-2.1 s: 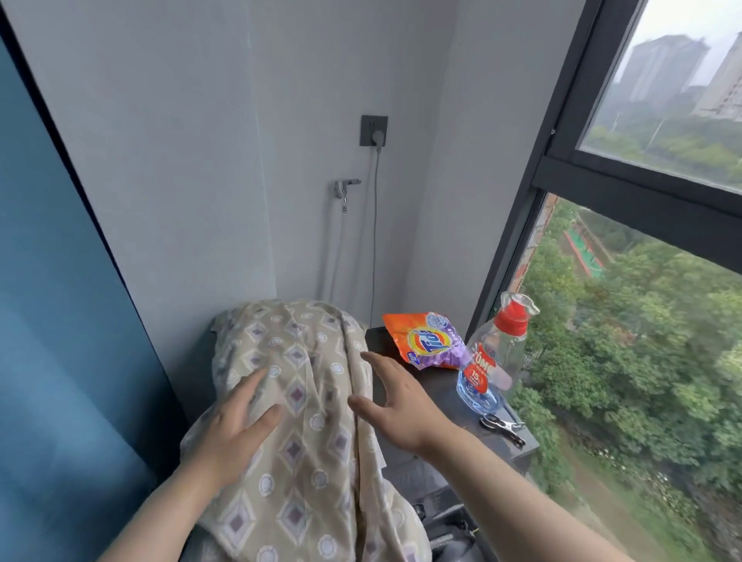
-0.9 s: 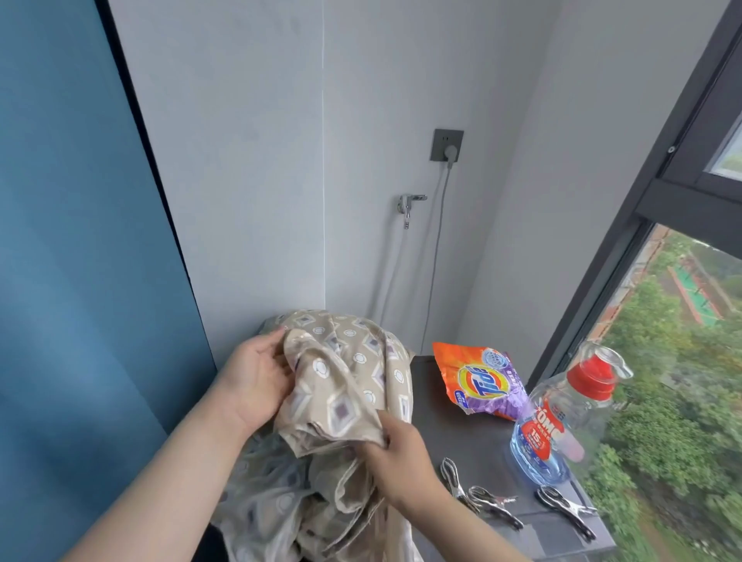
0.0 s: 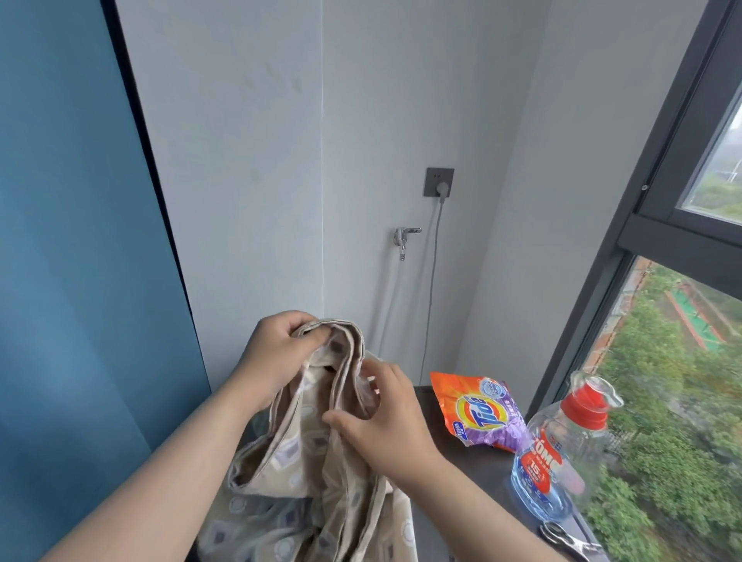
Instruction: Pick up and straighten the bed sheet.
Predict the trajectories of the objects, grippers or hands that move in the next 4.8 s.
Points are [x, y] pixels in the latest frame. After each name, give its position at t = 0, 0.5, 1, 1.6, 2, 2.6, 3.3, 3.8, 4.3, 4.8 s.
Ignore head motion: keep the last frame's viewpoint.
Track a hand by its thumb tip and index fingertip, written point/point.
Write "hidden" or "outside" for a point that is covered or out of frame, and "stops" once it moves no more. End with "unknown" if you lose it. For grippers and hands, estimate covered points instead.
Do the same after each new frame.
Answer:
beige patterned bed sheet: [313, 452] [333, 447] [320, 413] [330, 382] [341, 383] [344, 401] [362, 395] [363, 351] [356, 381] [340, 394]
left hand: [326, 330]/[329, 334] [297, 496]/[283, 431] [256, 348]/[261, 331] [242, 264]/[247, 258] [261, 276]/[250, 263] [272, 301]/[276, 279] [306, 310]/[307, 316] [340, 241]/[333, 233] [361, 261]/[345, 259] [397, 323]/[395, 283]
right hand: [330, 415]/[349, 370] [391, 385]/[397, 393] [377, 350]/[368, 336] [394, 332]/[385, 327] [420, 345]/[425, 332] [387, 326]/[379, 328] [391, 304]/[394, 317] [405, 264]/[425, 287] [398, 330]/[402, 332] [420, 317]/[405, 322]

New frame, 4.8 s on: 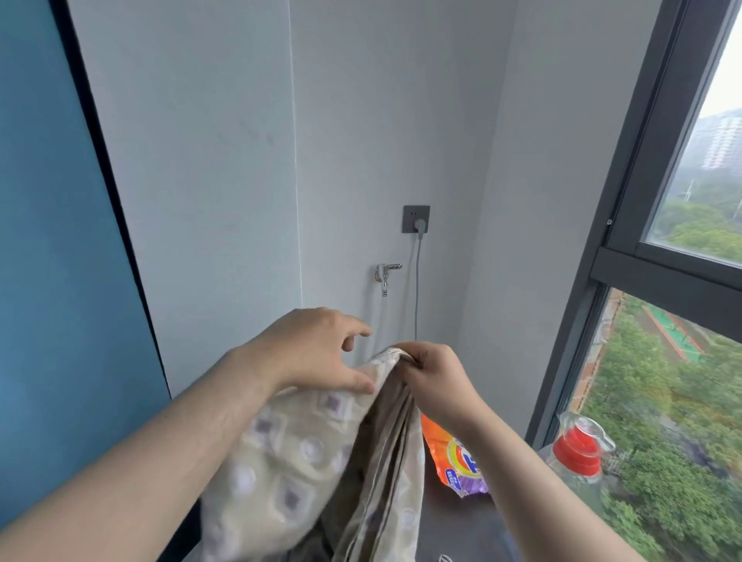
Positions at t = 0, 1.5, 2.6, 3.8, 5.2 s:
beige patterned bed sheet: [319, 463] [341, 429] [365, 441] [313, 409] [340, 426]
left hand: [377, 380]/[374, 334] [350, 339]/[365, 322] [387, 367]/[378, 336] [243, 326]/[246, 327] [372, 358]/[389, 334]
right hand: [402, 369]/[387, 375] [388, 309]/[387, 316] [410, 334]/[402, 327] [434, 379]/[441, 375] [420, 375]/[424, 390]

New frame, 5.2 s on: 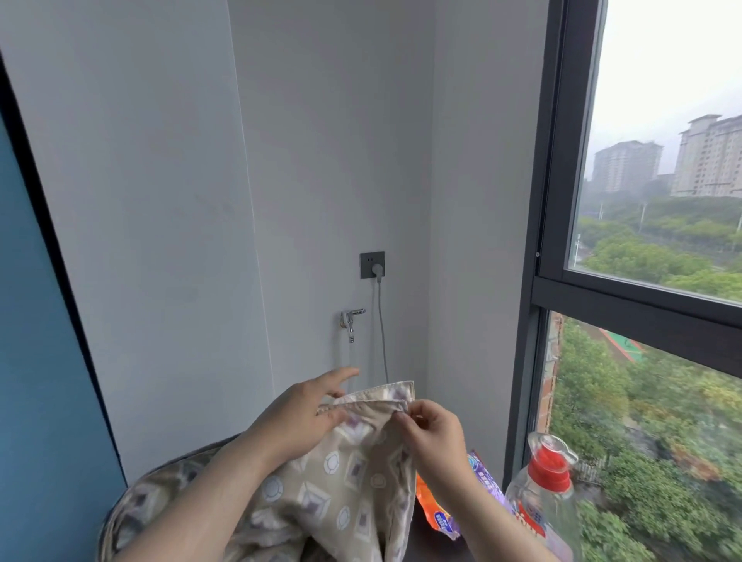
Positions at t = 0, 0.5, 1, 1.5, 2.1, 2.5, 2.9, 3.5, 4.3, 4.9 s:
beige patterned bed sheet: [325, 487] [336, 452] [339, 441] [355, 454] [332, 481] [326, 478] [334, 491] [325, 490] [335, 479] [327, 477]
left hand: [348, 411]/[362, 385] [331, 401]/[323, 404] [306, 372]/[310, 362] [316, 439]/[302, 450] [239, 453]/[240, 469] [305, 366]/[317, 372] [344, 347]/[355, 353] outside [314, 409]/[311, 407] [237, 409]/[241, 371]
right hand: [396, 420]/[402, 435] [422, 355]/[428, 368] [413, 327]/[419, 339] [437, 326]/[434, 328] [438, 352]/[439, 353] [363, 387]/[354, 385] [341, 417]/[346, 403] [365, 378]/[373, 386] [347, 404]/[341, 398] [375, 412]/[369, 407]

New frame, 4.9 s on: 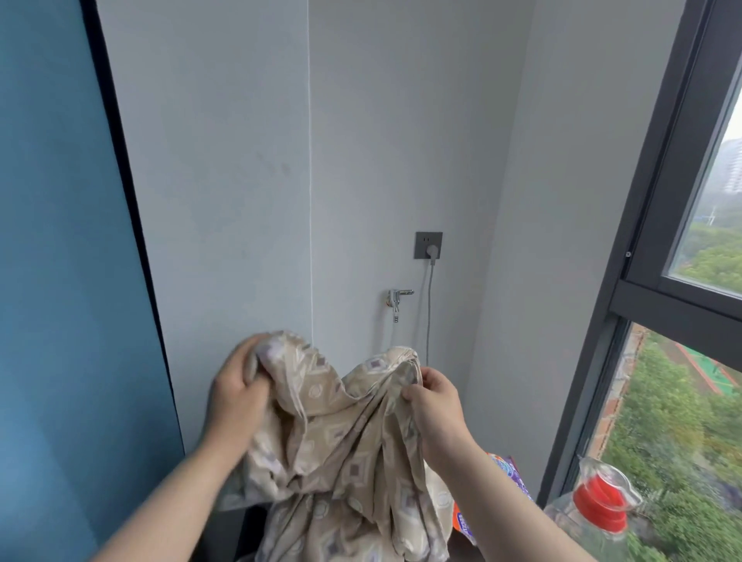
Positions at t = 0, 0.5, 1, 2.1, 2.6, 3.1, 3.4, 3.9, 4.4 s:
beige patterned bed sheet: [348, 458] [333, 426] [346, 457] [327, 331] [310, 341] [282, 476] [275, 499] [283, 502] [265, 430]
left hand: [269, 373]/[277, 337] [176, 284]/[160, 295] [344, 351]/[365, 369] [346, 450]/[311, 403] unknown
right hand: [407, 401]/[402, 395] [502, 387]/[502, 374] [368, 347]/[354, 354] [374, 155]/[386, 147] [383, 166]/[393, 162] [305, 463]/[296, 452] [303, 458]/[302, 469] [257, 486]/[303, 496] [272, 416]/[296, 417]

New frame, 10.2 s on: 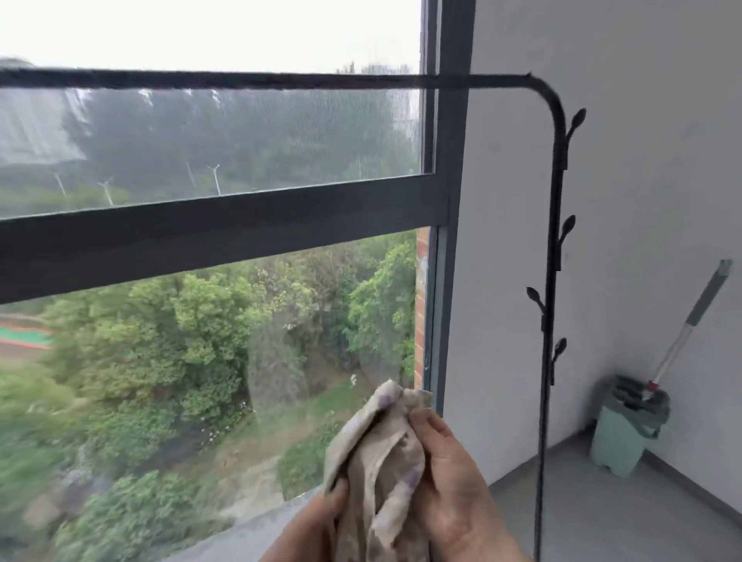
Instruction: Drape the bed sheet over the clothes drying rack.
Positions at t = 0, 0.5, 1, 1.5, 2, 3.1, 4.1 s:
beige patterned bed sheet: [361, 502] [320, 405] [168, 194] [17, 125] outside outside [85, 50]

